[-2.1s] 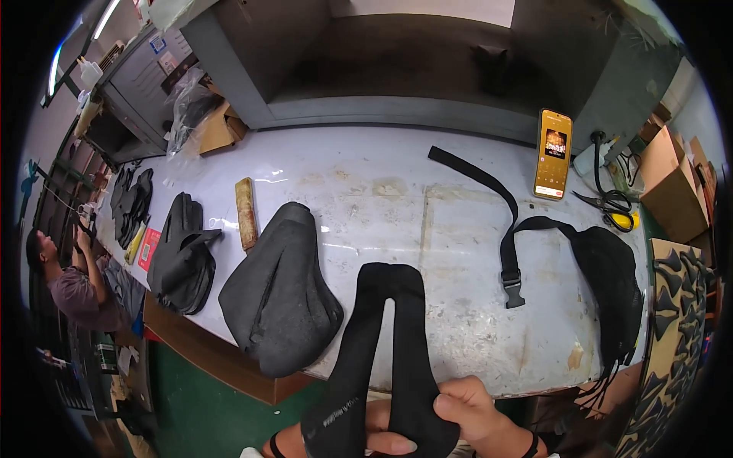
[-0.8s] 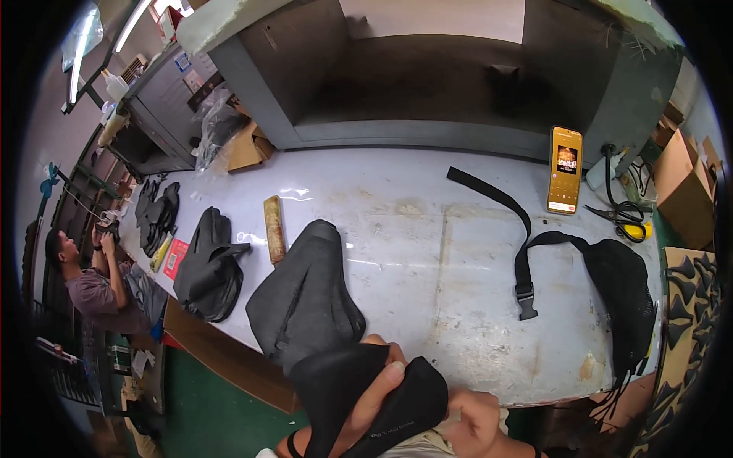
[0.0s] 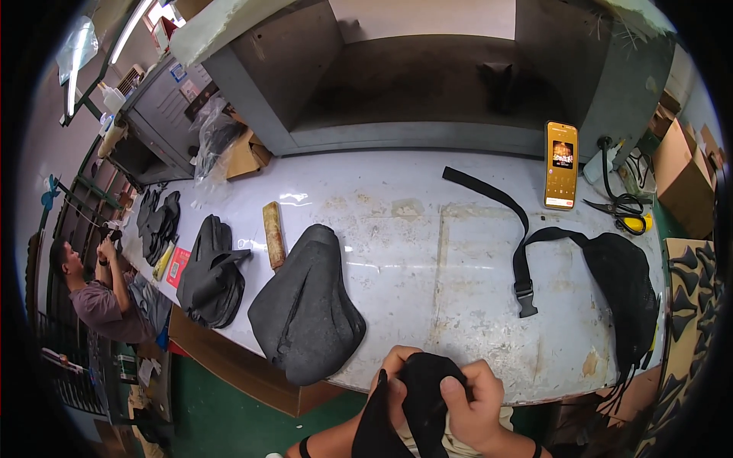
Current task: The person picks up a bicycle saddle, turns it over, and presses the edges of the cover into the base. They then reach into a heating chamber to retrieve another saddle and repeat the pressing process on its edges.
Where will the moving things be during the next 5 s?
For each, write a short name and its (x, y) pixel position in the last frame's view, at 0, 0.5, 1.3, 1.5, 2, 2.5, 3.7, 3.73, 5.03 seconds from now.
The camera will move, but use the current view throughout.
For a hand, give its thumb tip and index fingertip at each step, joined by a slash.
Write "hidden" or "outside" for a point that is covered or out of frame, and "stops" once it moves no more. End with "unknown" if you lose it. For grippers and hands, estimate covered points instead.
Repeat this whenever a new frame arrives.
black bicycle saddle with center cutout: (410, 421) (401, 429) (404, 424) (399, 413) (407, 396) (356, 346) (444, 420) (443, 423) (416, 421)
left hand: (390, 374)/(430, 362) (427, 403)/(441, 360) (415, 409)/(412, 424) (397, 431)/(394, 432) (417, 427)/(435, 405) (408, 390)/(404, 349) (408, 377)/(427, 378) (415, 380)/(427, 383) (432, 383)/(439, 386)
right hand: (447, 379)/(454, 384) (456, 385)/(455, 395) (453, 373)/(439, 378) (440, 416)/(430, 419) (450, 427)/(433, 423) (458, 410)/(459, 392) (474, 367)/(483, 337) (467, 370)/(476, 340) (447, 389)/(456, 405)

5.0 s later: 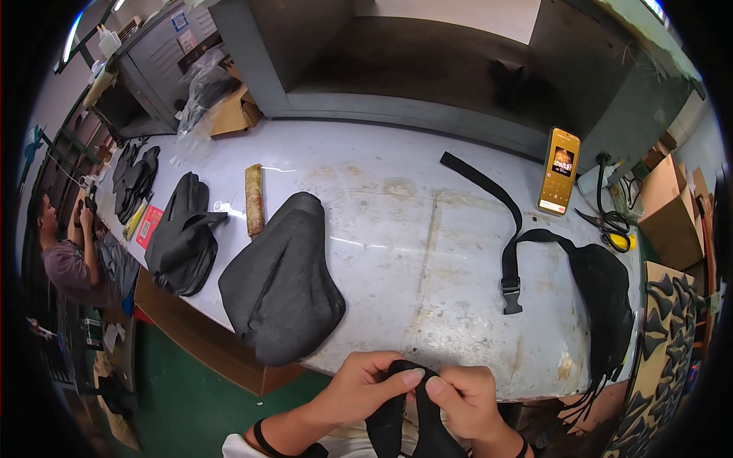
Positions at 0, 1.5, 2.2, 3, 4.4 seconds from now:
black bicycle saddle with center cutout: (407, 414) (445, 53) stops
black bicycle saddle with center cutout: (505, 82) (508, 95) (383, 430) (402, 416) (405, 417)
left hand: (415, 373)/(421, 377) (417, 345)/(416, 329) (405, 426)/(409, 389) (409, 397)/(412, 385) (395, 369)/(398, 356)
right hand: (431, 381)/(438, 398) (505, 133)/(508, 105) (406, 408)/(417, 396) (439, 381)/(430, 389) (405, 407)/(396, 407)

